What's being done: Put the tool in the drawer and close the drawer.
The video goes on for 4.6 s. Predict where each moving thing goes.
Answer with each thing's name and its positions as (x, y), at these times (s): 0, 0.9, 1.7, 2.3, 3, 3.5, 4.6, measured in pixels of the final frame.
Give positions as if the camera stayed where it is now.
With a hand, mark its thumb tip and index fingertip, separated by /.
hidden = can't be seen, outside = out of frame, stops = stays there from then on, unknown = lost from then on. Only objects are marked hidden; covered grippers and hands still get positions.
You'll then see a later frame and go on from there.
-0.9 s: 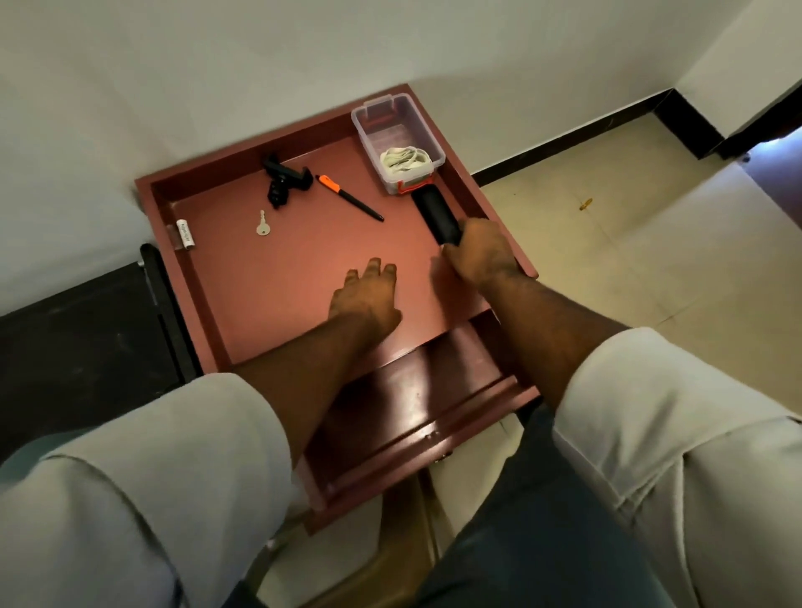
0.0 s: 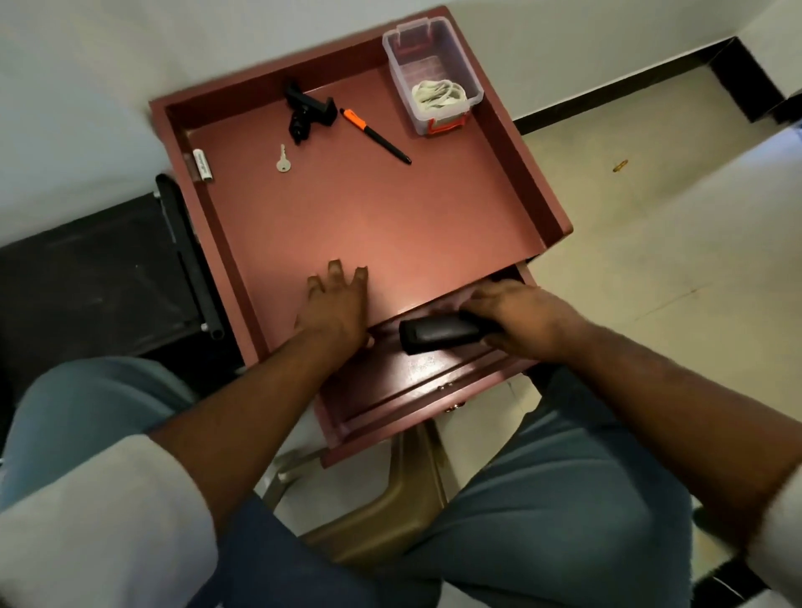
black rectangular case: (445, 331) (460, 350) (470, 336) stops
orange and black pen: (376, 135) (376, 135) (365, 125) (368, 139) (407, 342) (399, 358) (408, 353)
small silver key: (283, 159) (283, 159) (283, 147) (305, 160) hidden hidden (365, 401)
left hand: (370, 339)/(359, 266) (375, 314)/(358, 274) (298, 153)/(274, 152) (306, 172)/(296, 162) (355, 373)/(362, 381) (364, 353)/(362, 348) (210, 154)/(206, 149)
right hand: (483, 339)/(457, 306) (478, 335)/(463, 324) (375, 125)/(373, 129) (381, 146)/(380, 145) (420, 334)/(400, 326) (414, 349)/(407, 346) (304, 123)/(294, 109)

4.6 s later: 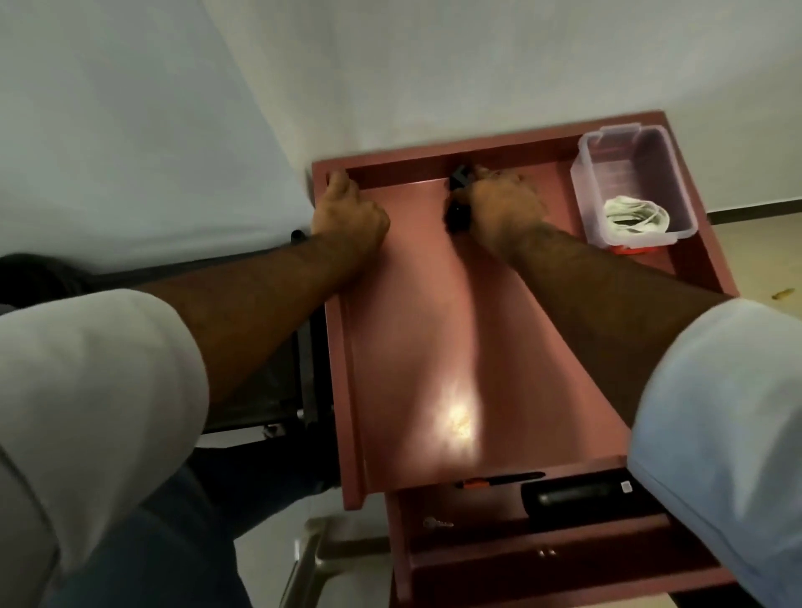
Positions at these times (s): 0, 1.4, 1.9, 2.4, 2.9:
black phone holder clamp: (460, 198) (561, 474) (581, 484) hidden hidden
reddish-brown drawer: (545, 533) (545, 533) (547, 528) (535, 496) (495, 514)
right hand: (464, 214)/(454, 194) (570, 471)/(563, 465) outside/(564, 580) (566, 498)/(545, 438) (486, 454)/(487, 420)

